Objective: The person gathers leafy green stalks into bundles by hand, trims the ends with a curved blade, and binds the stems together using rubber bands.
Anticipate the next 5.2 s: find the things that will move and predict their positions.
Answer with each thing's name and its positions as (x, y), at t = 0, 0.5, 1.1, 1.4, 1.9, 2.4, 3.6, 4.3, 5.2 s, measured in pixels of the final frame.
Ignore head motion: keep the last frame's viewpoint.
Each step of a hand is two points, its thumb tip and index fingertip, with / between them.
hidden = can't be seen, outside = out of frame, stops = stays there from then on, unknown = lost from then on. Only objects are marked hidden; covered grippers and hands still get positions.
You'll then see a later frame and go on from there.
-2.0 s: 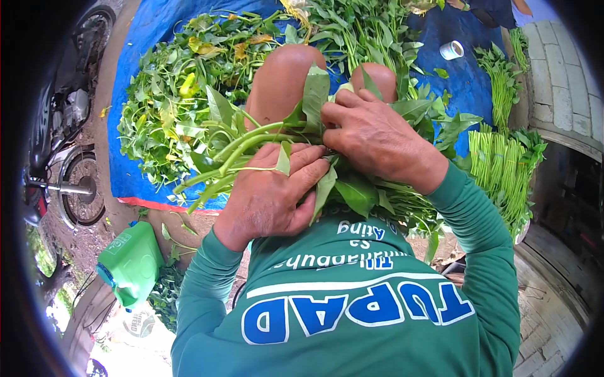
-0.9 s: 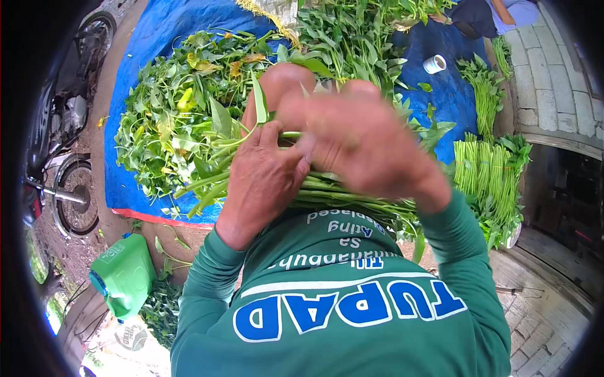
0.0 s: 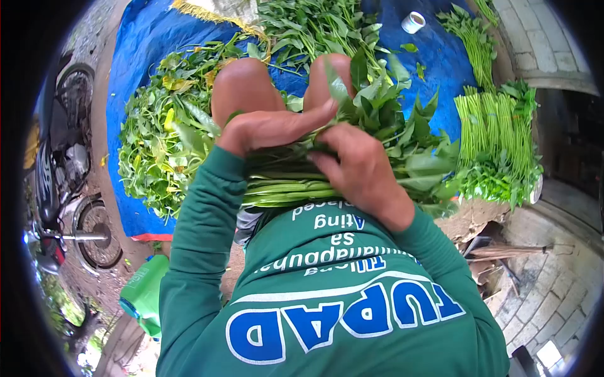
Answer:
bundle of leafy green stalks: (307, 170) (318, 171) (346, 163) (346, 155) (332, 104) (302, 140) (304, 146) (319, 152) (343, 159)
left hand: (337, 131)/(322, 142) (341, 151)/(325, 159) (335, 160)/(342, 157) (324, 159)/(330, 157) (295, 105)/(303, 84) (313, 120)/(316, 101) (296, 159)/(294, 93) (287, 150)/(302, 121) (301, 194)/(314, 157)
right hand: (317, 155)/(319, 142) (348, 200)/(341, 166) (346, 200)/(346, 185) (343, 197)/(344, 184) (332, 142)/(318, 118) (331, 166)/(321, 145) (319, 141)/(300, 94) (352, 131)/(329, 108) (510, 131)/(527, 117)

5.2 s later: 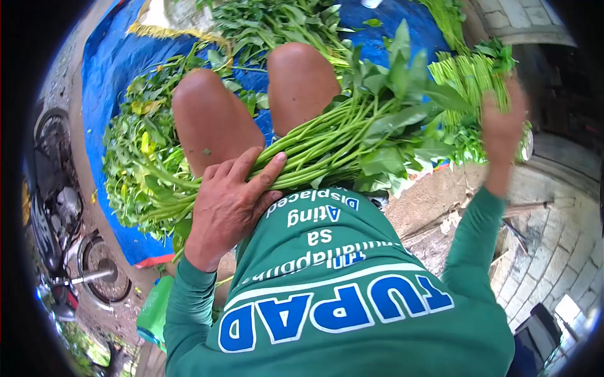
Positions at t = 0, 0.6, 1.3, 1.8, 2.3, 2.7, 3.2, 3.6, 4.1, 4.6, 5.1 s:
bundle of leafy green stalks: (311, 151) (275, 170) (281, 138) (151, 134) (200, 238) (278, 209) (272, 193) (269, 187) (276, 182) (232, 173) (236, 181)
left hand: (276, 194)/(281, 155) (216, 219)/(202, 187) (190, 150)/(182, 118) (101, 193)/(118, 70) (220, 189)/(224, 125) (332, 170)/(319, 148) (325, 172)/(304, 140) (323, 171)/(298, 138) (325, 162)/(333, 139) (258, 121)/(270, 88) (256, 127)/(267, 106)
right hand: (488, 90)/(505, 73) (247, 216)/(231, 175) (239, 148)/(228, 128) (153, 141)/(97, 42) (276, 232)/(243, 169) (394, 126)/(388, 110) (344, 117)/(331, 98) (348, 136)/(364, 141) (325, 112)/(307, 100) (299, 88)/(295, 61) (223, 62)/(220, 57)

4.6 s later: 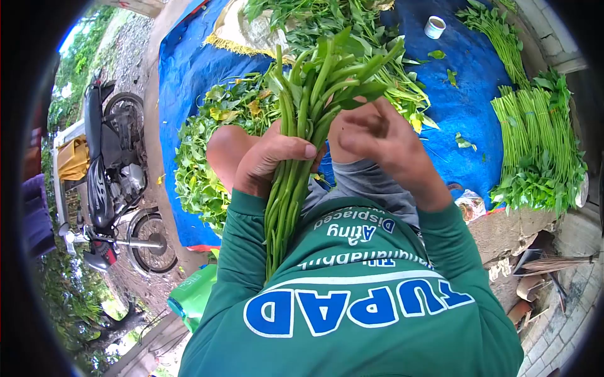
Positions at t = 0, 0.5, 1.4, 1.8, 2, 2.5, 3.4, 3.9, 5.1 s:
bundle of leafy green stalks: (288, 188) (289, 196) (256, 203) (257, 195) (256, 197) (254, 194) (136, 200) (119, 199) (221, 246)
curved sickle blade: hidden hidden hidden hidden hidden hidden (447, 192) (448, 195) (208, 162)
left hand: (311, 152)/(328, 123) (309, 157)/(323, 139) (264, 150)/(285, 128) (253, 126)/(269, 119) (245, 117)/(266, 123) (241, 115)/(259, 119) (70, 171)/(79, 159) (54, 183)/(62, 175) (212, 204)/(218, 186)
right hand: (347, 127)/(349, 101) (284, 104)/(282, 99) (252, 95)/(252, 91) (249, 106)/(264, 109) (250, 107)/(264, 111) (257, 109)/(252, 100) (431, 190)/(434, 193) (418, 196)/(420, 197) (259, 152)/(249, 139)

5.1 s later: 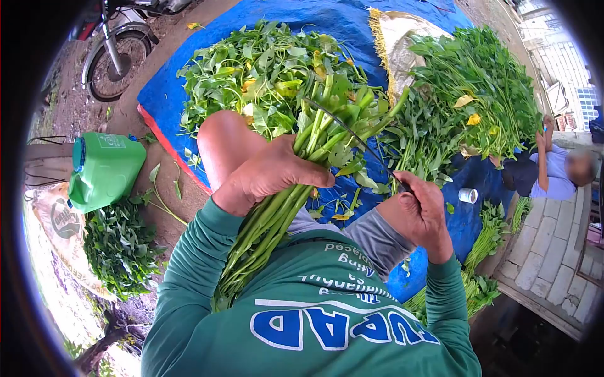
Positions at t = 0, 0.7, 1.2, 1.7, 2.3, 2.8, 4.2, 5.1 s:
bundle of leafy green stalks: (274, 212) (281, 218) (298, 254) (388, 291) (390, 285) (372, 258) (358, 252) (345, 230)
curved sickle blade: (361, 141) (416, 125) (451, 239) (370, 288) stops
left hand: (333, 182)/(338, 165) (343, 193)/(343, 161) (342, 231)/(343, 193) (405, 298)/(410, 280) (408, 295)/(419, 271) (413, 262)/(420, 242) (375, 253)/(384, 235) (379, 213)/(387, 184)
right hand: (399, 196)/(399, 176) (426, 189)/(427, 173) (438, 262)/(442, 257) (358, 280)/(362, 280) (495, 241)/(496, 232) (427, 243)/(434, 231) (421, 194)/(436, 161) (408, 211)/(418, 205)

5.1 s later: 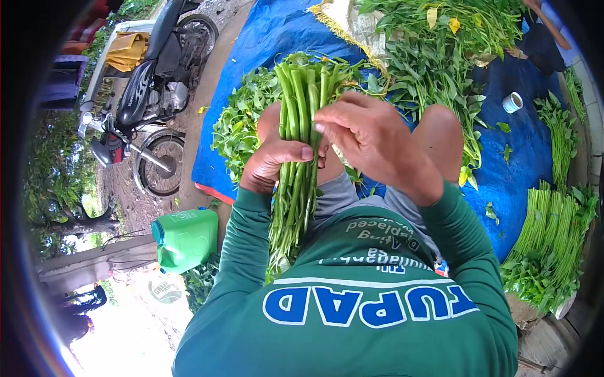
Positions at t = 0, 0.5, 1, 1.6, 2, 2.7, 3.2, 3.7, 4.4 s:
bundle of leafy green stalks: (295, 179) (223, 183) (188, 193) (199, 203) (225, 173) (226, 126) (237, 94) (224, 124) (202, 157)
single leafy green stalk: hidden hidden (463, 124) (473, 109) (497, 94) (463, 7) (294, 29) (257, 78) (219, 129)
left hand: (308, 150)/(323, 126) (193, 163)/(206, 134) (114, 170)/(121, 159) (135, 171)/(145, 160) (178, 141)/(182, 130) (223, 111)/(214, 92) (254, 72)/(269, 36) (227, 117)/(240, 74) (185, 146)/(198, 111)
right hand: (325, 132)/(328, 120) (433, 41)/(437, 25) (477, 152)/(476, 150) (489, 134)/(490, 134) (519, 111)/(518, 116) (513, 1)/(507, 5) outside/(317, 7) (301, 19)/(306, 22) (228, 25)/(233, 20)

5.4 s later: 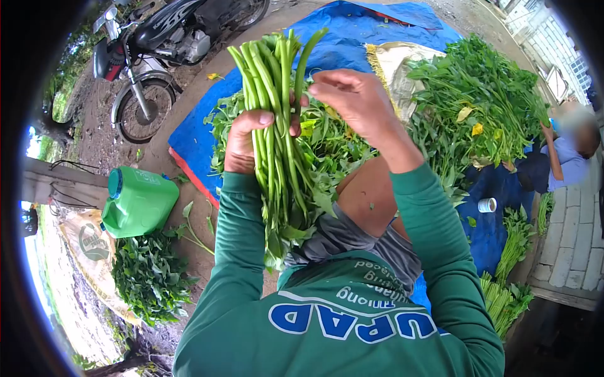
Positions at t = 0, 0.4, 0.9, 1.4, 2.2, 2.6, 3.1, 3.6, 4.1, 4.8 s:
bundle of leafy green stalks: (276, 151) (265, 144) (256, 116) (307, 115) (299, 221) (339, 219) (328, 204) (333, 203) (345, 208) (372, 209)
single leafy green stalk: (295, 132) (325, 85) (495, 204) (367, 187) hidden hidden hidden hidden hidden hidden
left hand: (265, 115)/(295, 92) (253, 96)/(273, 76) (223, 42)/(266, 13) (296, 17)/outside (324, 205)/(359, 180) (370, 206)/(383, 181) (346, 162)/(368, 152) (355, 159)/(367, 147) (387, 176)/(387, 157) (429, 206)/(427, 153)
right hand: (315, 89)/(315, 90) (347, 55)/(346, 43) unknown

